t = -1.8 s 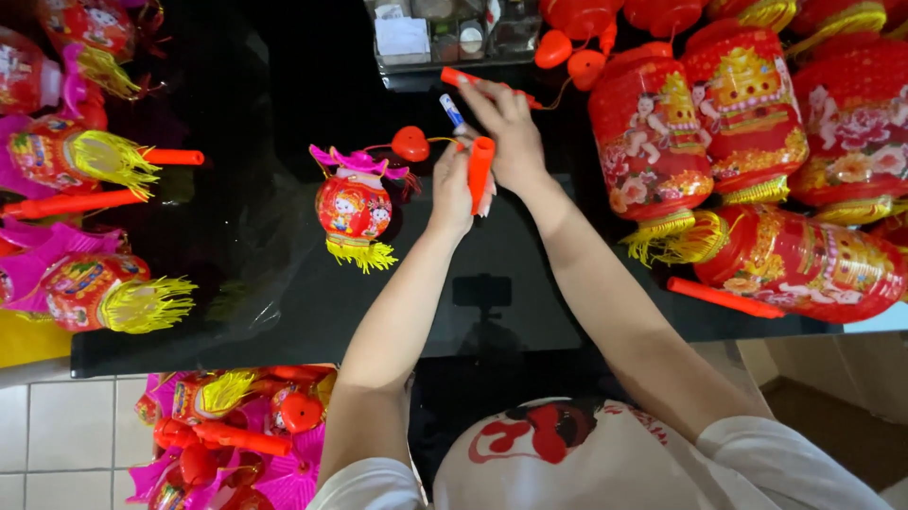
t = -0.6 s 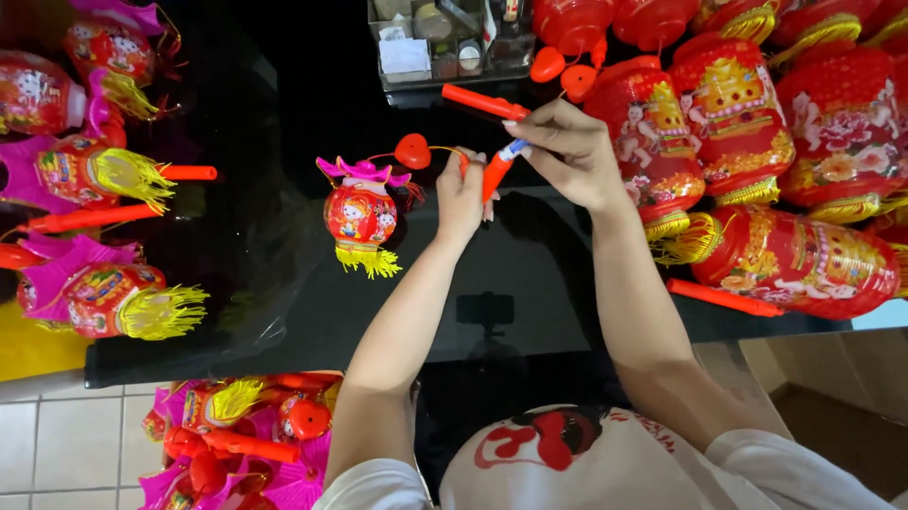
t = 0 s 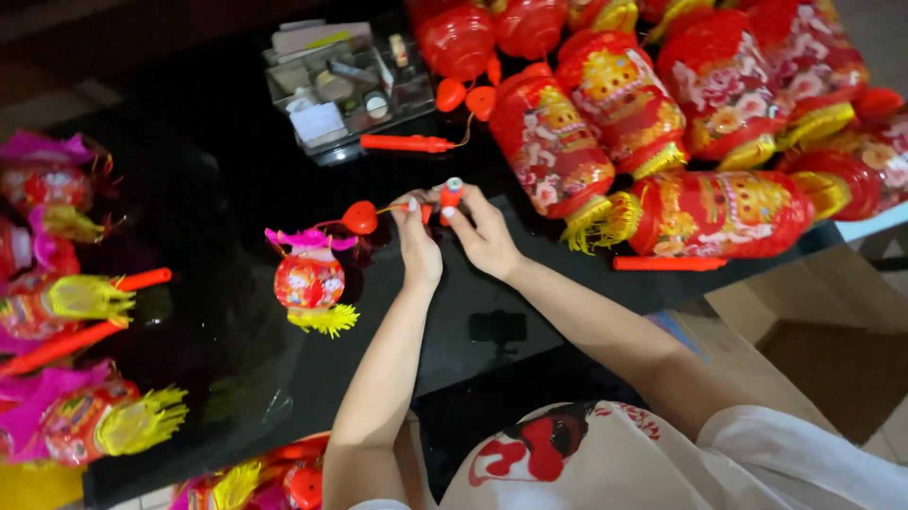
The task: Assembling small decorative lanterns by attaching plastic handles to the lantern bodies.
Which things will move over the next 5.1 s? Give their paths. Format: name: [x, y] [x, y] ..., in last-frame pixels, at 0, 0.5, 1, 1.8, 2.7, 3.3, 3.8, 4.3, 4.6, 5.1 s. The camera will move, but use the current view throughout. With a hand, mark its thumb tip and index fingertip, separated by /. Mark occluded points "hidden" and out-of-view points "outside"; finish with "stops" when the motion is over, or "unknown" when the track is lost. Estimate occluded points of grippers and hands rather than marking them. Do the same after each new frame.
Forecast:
red plastic handle tube: [448, 204] [466, 226] [459, 226] [452, 230] [455, 230] [447, 233] [467, 246] [464, 247] [481, 257] [479, 259]
small blue and white battery: [454, 186] [434, 211] hidden hidden hidden hidden hidden hidden hidden hidden
left hand: [418, 202]/[423, 199] [411, 206]/[420, 200] [429, 219]/[419, 204] [424, 221]/[417, 205] [435, 231]/[424, 204] [436, 237]/[428, 208] [443, 247]/[437, 217] [446, 250]/[438, 219] [450, 259]/[443, 229] [443, 253]/[440, 226]
right hand: [448, 211]/[441, 195] [459, 231]/[453, 210] [453, 226]/[447, 211] [443, 239]/[437, 227] [452, 245]/[446, 218] [451, 234]/[438, 233] [454, 234]/[455, 244] [457, 249]/[450, 243] [459, 235]/[460, 265] [458, 237]/[453, 256]

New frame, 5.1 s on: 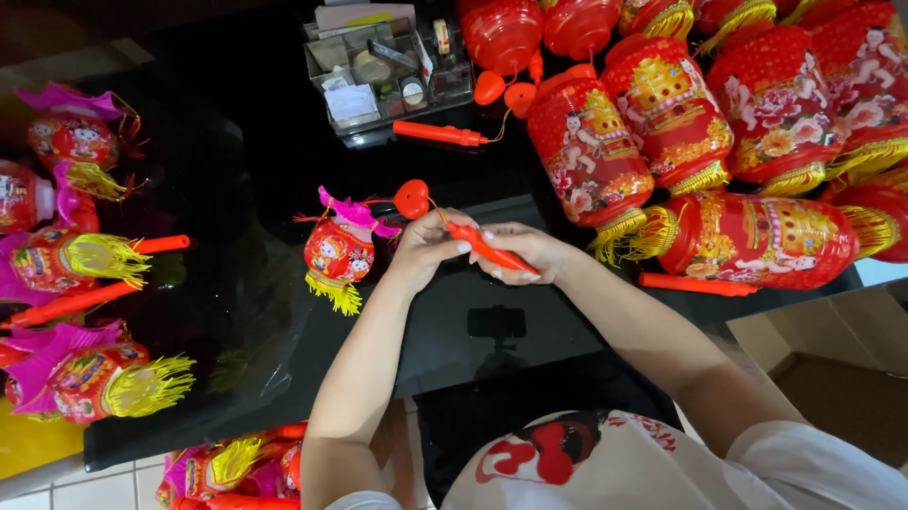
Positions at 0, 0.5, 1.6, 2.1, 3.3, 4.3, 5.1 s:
small red lantern with pink roof and yellow tassel: [339, 252] [339, 252] [449, 257] [473, 293] [504, 322] [465, 303] [458, 270]
red plastic handle tube: [504, 258] [493, 255] [544, 239] [575, 240] [565, 341] [547, 306] [554, 260]
left hand: [468, 249]/[468, 220] [471, 252]/[471, 223] [421, 315]/[394, 191] [469, 298]/[452, 254] [505, 361]/[487, 294] [445, 316]/[465, 294] [551, 303]/[544, 305]
right hand: [485, 234]/[477, 252] [485, 240]/[479, 255] [560, 230]/[527, 221] [600, 201]/[560, 212] [550, 336]/[544, 320] [551, 276]/[518, 271] [556, 225]/[531, 269]

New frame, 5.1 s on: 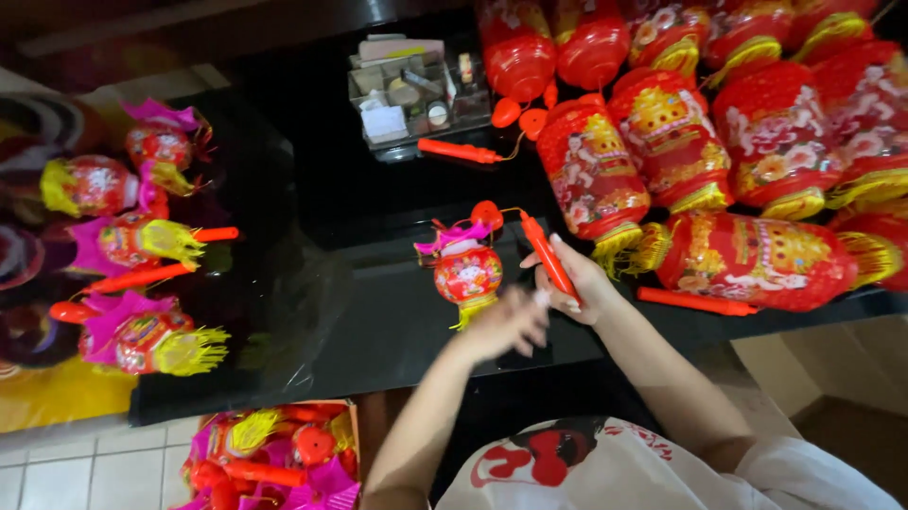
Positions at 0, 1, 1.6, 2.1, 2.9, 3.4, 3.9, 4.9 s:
small red lantern with pink roof and yellow tassel: [467, 271] [388, 218] stops
red plastic handle tube: [553, 265] [530, 242] [525, 240] [533, 249] [487, 216] [498, 188] [482, 194] [461, 210]
small blue and white battery: hidden hidden hidden [501, 225] [483, 216] [473, 211] [473, 270] [473, 270]
left hand: [545, 302]/[542, 308] [493, 225]/[498, 215] [496, 227]/[497, 219] [497, 220]/[500, 214] [464, 200]/[464, 194] [454, 195]/[456, 197] [440, 193]/[445, 191] [415, 189]/[428, 186]
right hand: [557, 232]/[532, 272] [541, 253]/[542, 239] [552, 244]/[549, 235] [559, 242]/[557, 229] [508, 172]/[507, 164] [515, 150]/[521, 147] [516, 181]/[508, 202] [467, 223]/[464, 207]

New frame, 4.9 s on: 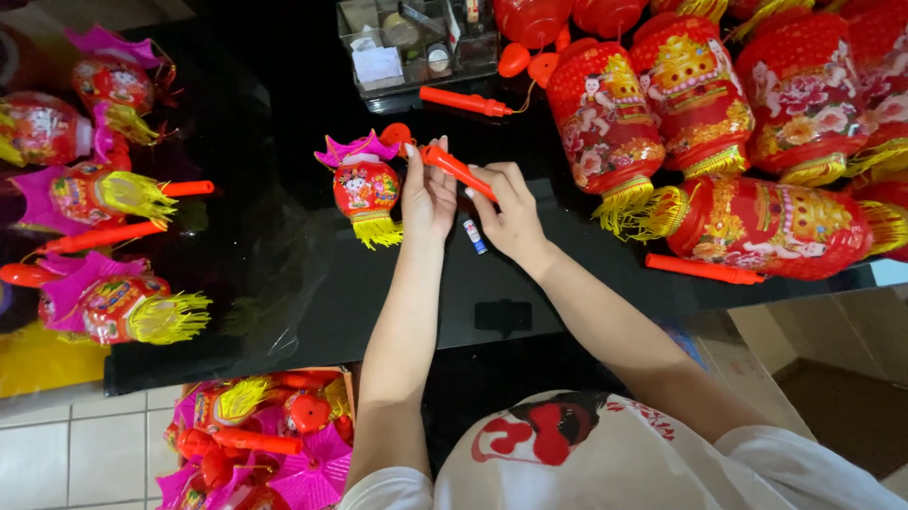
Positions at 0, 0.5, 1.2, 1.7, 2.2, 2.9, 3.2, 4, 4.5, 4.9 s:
small red lantern with pink roof and yellow tassel: [366, 187] [366, 187] [366, 187] [366, 187] [366, 187] [366, 187] [343, 239] outside outside outside
red plastic handle tube: [463, 173] [455, 171] [457, 172] [464, 171] [472, 171] [456, 172] [367, 252] outside outside outside
left hand: [411, 148]/[424, 145] [418, 147]/[424, 136] [419, 150]/[425, 139] [429, 154]/[431, 137] [418, 155]/[419, 140] [417, 156]/[417, 140] [319, 240]/[323, 216] outside outside [136, 315]/[33, 383]
right hand: [470, 187]/[469, 169] [476, 185]/[468, 167] [480, 184]/[472, 173] [486, 177]/[478, 176] [473, 187]/[482, 161] [479, 180]/[472, 189] [442, 262]/[446, 218] [410, 236]/[410, 204] stops

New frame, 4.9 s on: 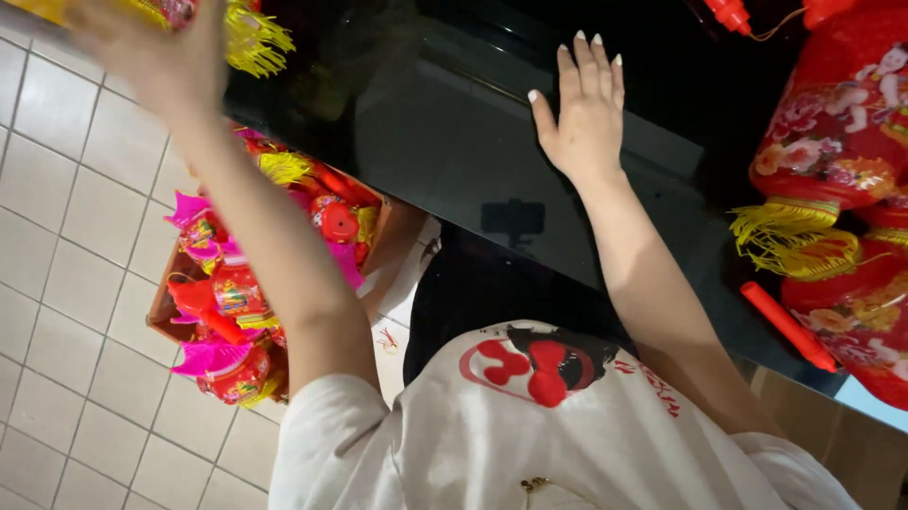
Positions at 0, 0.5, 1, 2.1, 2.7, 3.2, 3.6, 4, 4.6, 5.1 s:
small red lantern with pink roof and yellow tassel: [177, 11] outside [385, 34] [665, 80] [688, 115] [655, 74] [626, 21] [630, 43] [632, 36] [655, 56]
red plastic handle with cord: hidden hidden hidden [668, 130] [668, 126] [668, 123] [720, 99] [715, 115] [710, 96] [714, 92]
left hand: outside outside [301, 21]/outside [606, 85]/[612, 37] [674, 62]/[701, 35] [658, 136]/[661, 38] [637, 81]/outside [633, 91]/outside [657, 96]/outside [652, 132]/[660, 31]
right hand: [536, 90]/[563, 46] [535, 91]/[561, 49] [592, 93]/[673, 4] [632, 148]/[671, 30] [648, 134]/[662, 55] [659, 123]/[651, 74] [729, 60]/[704, 55] [699, 76]/[698, 82] [659, 100]/[732, 18] [662, 109]/[715, 21]

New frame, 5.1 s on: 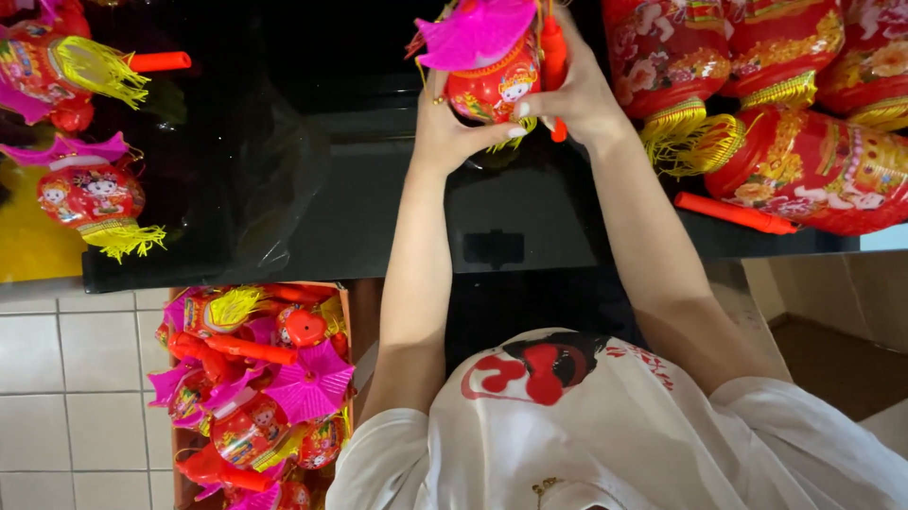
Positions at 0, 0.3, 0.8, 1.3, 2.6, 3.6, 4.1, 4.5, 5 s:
small red lantern with pink roof and yellow tassel: [491, 71] [519, 30] [525, 28] [524, 32] [455, 66] [450, 95] [407, 149] [399, 177] [399, 177]
red plastic handle with cord: [553, 74] [565, 66] [563, 69] [566, 66] [522, 101] [540, 117] [546, 129] [535, 177] [539, 182]
left hand: [523, 128]/[481, 53] [496, 107]/[430, 17] [487, 118]/[500, 104] [491, 137]/[531, 114] [432, 78]/[423, 36] [375, 105]/[424, 62] [390, 143]/[395, 130] [459, 204]/[450, 202] [523, 179]/[523, 149]
right hand: [514, 110]/[515, 27] [539, 63]/[522, 46] [554, 49]/[523, 44] [549, 52]/outside [475, 120]/[478, 105] [530, 184]/[480, 197] [564, 135]/[541, 151] [545, 186]/[531, 178] [568, 185]/[552, 168]

